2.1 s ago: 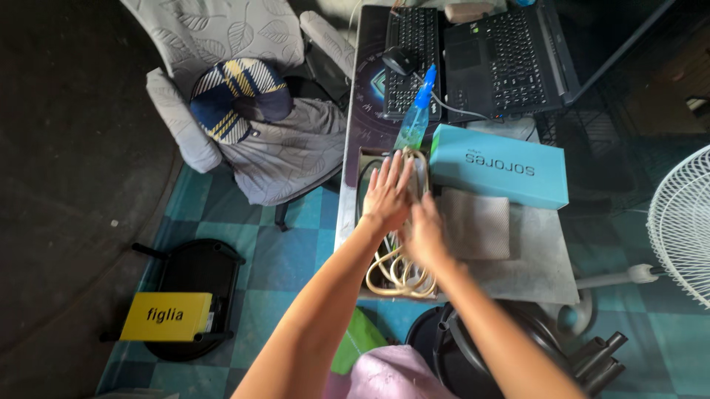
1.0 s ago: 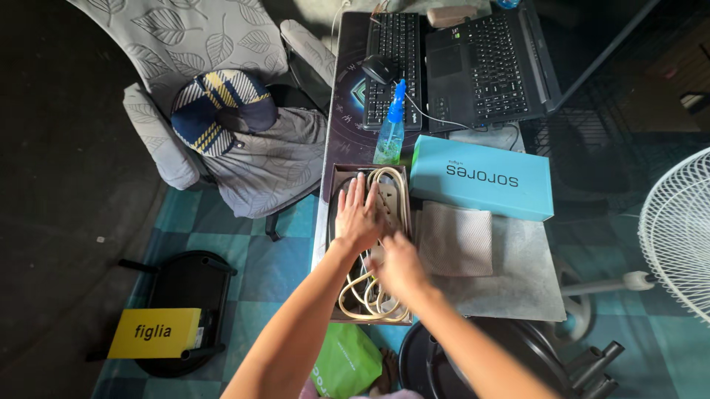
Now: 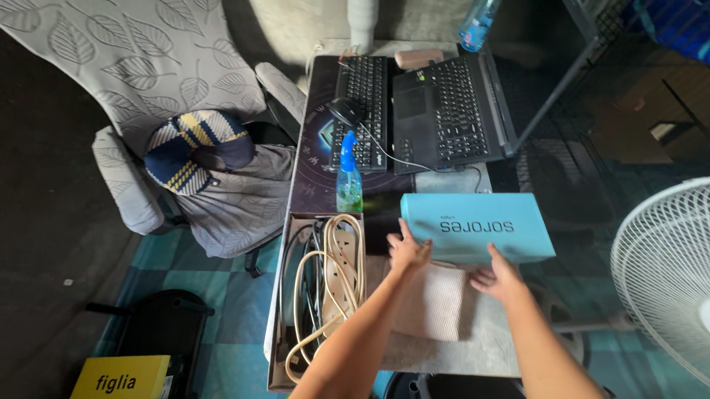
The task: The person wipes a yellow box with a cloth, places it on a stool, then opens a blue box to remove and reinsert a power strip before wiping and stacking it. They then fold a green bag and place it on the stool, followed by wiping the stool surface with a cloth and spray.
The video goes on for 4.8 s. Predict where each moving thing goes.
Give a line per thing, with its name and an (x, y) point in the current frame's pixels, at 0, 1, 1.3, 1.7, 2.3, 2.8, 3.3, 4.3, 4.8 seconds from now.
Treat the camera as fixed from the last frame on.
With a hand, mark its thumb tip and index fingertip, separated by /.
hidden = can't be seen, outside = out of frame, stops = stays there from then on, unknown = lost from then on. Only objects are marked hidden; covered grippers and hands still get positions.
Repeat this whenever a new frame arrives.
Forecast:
light blue sorores shoebox lid: (477, 227) (449, 249) (373, 296) (350, 308) (338, 317) (344, 308) (337, 316) (334, 305) (331, 321)
white cleaning cloth: (430, 303) (430, 303) (430, 303) (430, 303) (430, 303) (430, 303) (430, 303) (435, 291) (337, 275)
left hand: (429, 243)/(399, 228) (378, 200)/(397, 219) (343, 281)/(309, 272) (316, 323)/(304, 313) (304, 335)/(301, 329) (315, 319)/(292, 298) (314, 248)/(295, 260) (307, 331)/(288, 315) (310, 376)/(301, 347)
right hand: (488, 244)/(492, 255) (487, 261)/(482, 255) (419, 292)/(413, 288) (386, 303)/(402, 292) (367, 306)/(394, 315) (374, 310)/(403, 302) (374, 248)/(376, 269) (454, 291)/(454, 276) (336, 277)/(336, 235)

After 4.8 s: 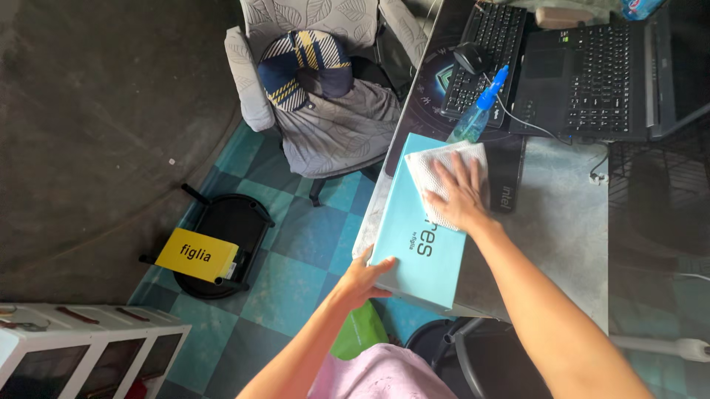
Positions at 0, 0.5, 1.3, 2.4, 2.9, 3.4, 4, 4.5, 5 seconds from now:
light blue sorores shoebox lid: (422, 224) (458, 218) (481, 225) (501, 274) (477, 262) (470, 248) (457, 223) (472, 223) (446, 209)
brown shoebox base: hidden (439, 257) hidden (522, 241) (469, 221) (456, 202) (465, 239) (471, 270) (444, 248)
white cleaning cloth: (447, 181) (516, 232) (469, 191) (450, 207) (552, 248) (554, 232) (532, 226) (568, 210) (531, 209)
left hand: (395, 261)/(382, 245) (402, 185)/(390, 170) (402, 187)/(396, 179) (415, 243)/(429, 206) (414, 254)/(417, 188) (420, 240)/(405, 193) (403, 208)/(400, 214) (413, 210)/(417, 243) (394, 220)/(415, 250)
right hand: (427, 196)/(435, 162) (483, 232)/(513, 215) (434, 203)/(447, 177) (414, 213)/(418, 192) (518, 225)/(532, 215) (521, 237)/(534, 216) (525, 229)/(544, 212) (573, 214)/(587, 203) (503, 214)/(534, 199)

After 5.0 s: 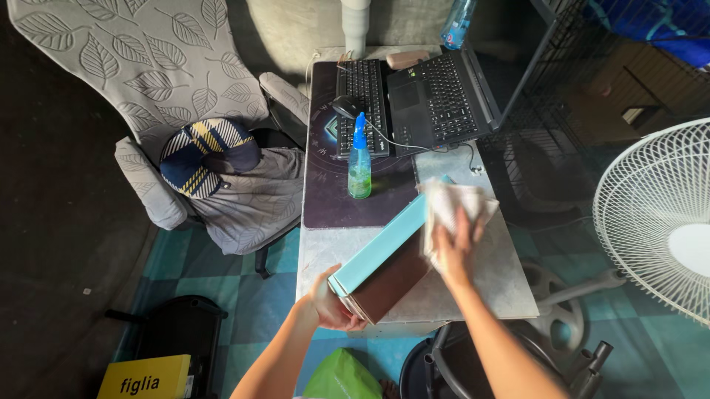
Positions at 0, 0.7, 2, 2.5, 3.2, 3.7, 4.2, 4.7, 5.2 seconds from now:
light blue sorores shoebox lid: (388, 238) (401, 225) (371, 260) (249, 336) (198, 332) (219, 332) (218, 347) (231, 342) (236, 350)
brown shoebox base: (399, 277) (415, 268) hidden outside hidden hidden hidden hidden hidden
white cleaning cloth: (457, 217) (474, 257) (423, 226) stops
left hand: (342, 265)/(371, 288) (336, 237)/(338, 277) (266, 276)/(286, 274) outside (53, 367)/(71, 357) (127, 334)/(134, 331) (141, 347)/(154, 347) (159, 342)/(158, 340) (169, 344)/(170, 342)
right hand: (438, 228)/(460, 206) (483, 242)/(460, 236) (409, 237)/(406, 241) (233, 343)/(249, 340) (182, 324)/(193, 326) (212, 316)/(216, 319) (213, 333)/(222, 327) (222, 326)/(231, 329) (225, 338)/(236, 333)

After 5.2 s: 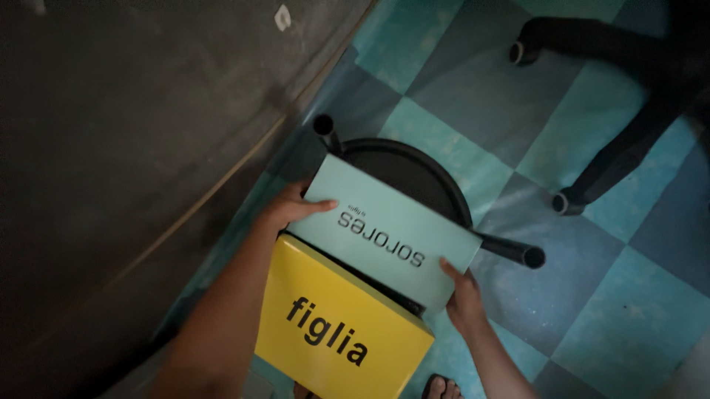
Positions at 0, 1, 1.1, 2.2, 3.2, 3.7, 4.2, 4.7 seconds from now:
left hand: (334, 204)/(321, 186) (384, 244)/(382, 225) (412, 256)/(397, 270) outside unknown
right hand: (441, 259)/(445, 249) (479, 311)/(493, 296) (524, 359)/(536, 348) outside unknown

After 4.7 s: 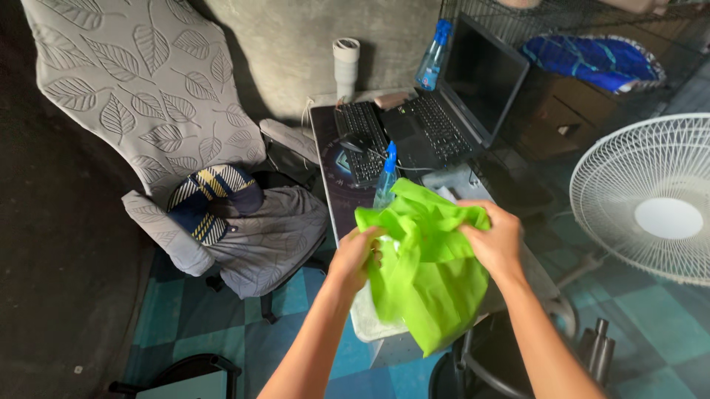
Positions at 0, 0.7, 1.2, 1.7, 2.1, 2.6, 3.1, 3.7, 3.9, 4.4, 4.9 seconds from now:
green crocs bag: (426, 264) (423, 271) (417, 273) (429, 253) (443, 251) (448, 253) (448, 257) (445, 264) (444, 266) (438, 278) (438, 264)
left hand: (380, 230)/(381, 230) (355, 260)/(347, 245) (363, 276)/(347, 243) (403, 248)/(392, 221) (389, 252)/(374, 201) (436, 233)/(430, 208) (425, 203)/(410, 183) (430, 258)/(420, 225) (440, 230)/(420, 223) (431, 233)/(422, 220) (435, 283)/(414, 256)
right hand: (460, 220)/(462, 203) (499, 254)/(511, 250) (488, 249)/(484, 230) (459, 322)/(488, 244) (486, 230)/(483, 223) (495, 216)/(485, 213) (503, 212)/(514, 195) (478, 233)/(491, 223) (476, 212)/(486, 208) (432, 246)/(449, 232) (433, 257)/(453, 252)

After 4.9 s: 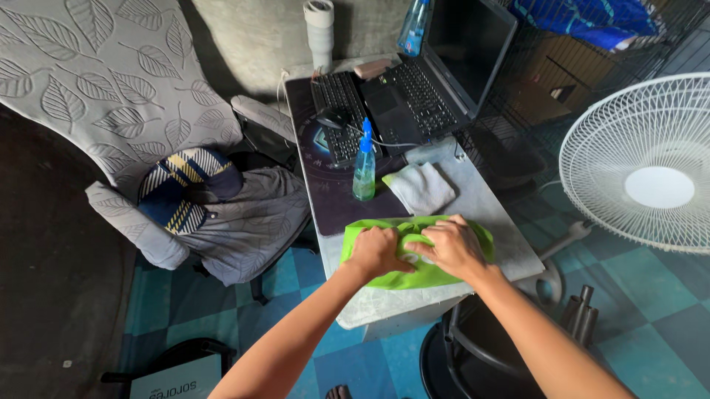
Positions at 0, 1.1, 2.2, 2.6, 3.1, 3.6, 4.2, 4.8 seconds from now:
green crocs bag: (415, 253) (401, 262) (361, 247) (246, 330) (171, 358) (155, 352) (187, 356) (222, 361)
left hand: (411, 274)/(389, 246) (394, 278)/(394, 257) (311, 243)/(252, 244) (189, 355)/(194, 353) outside (155, 375)/(164, 379) (165, 392)/(175, 383) (190, 392)/(201, 382)
right hand: (405, 248)/(427, 242) (414, 281)/(419, 225) (383, 259)/(392, 220) (262, 327)/(258, 303) (175, 352)/(194, 343) (153, 364)/(167, 364) (209, 349)/(215, 370) (243, 372)/(249, 375)

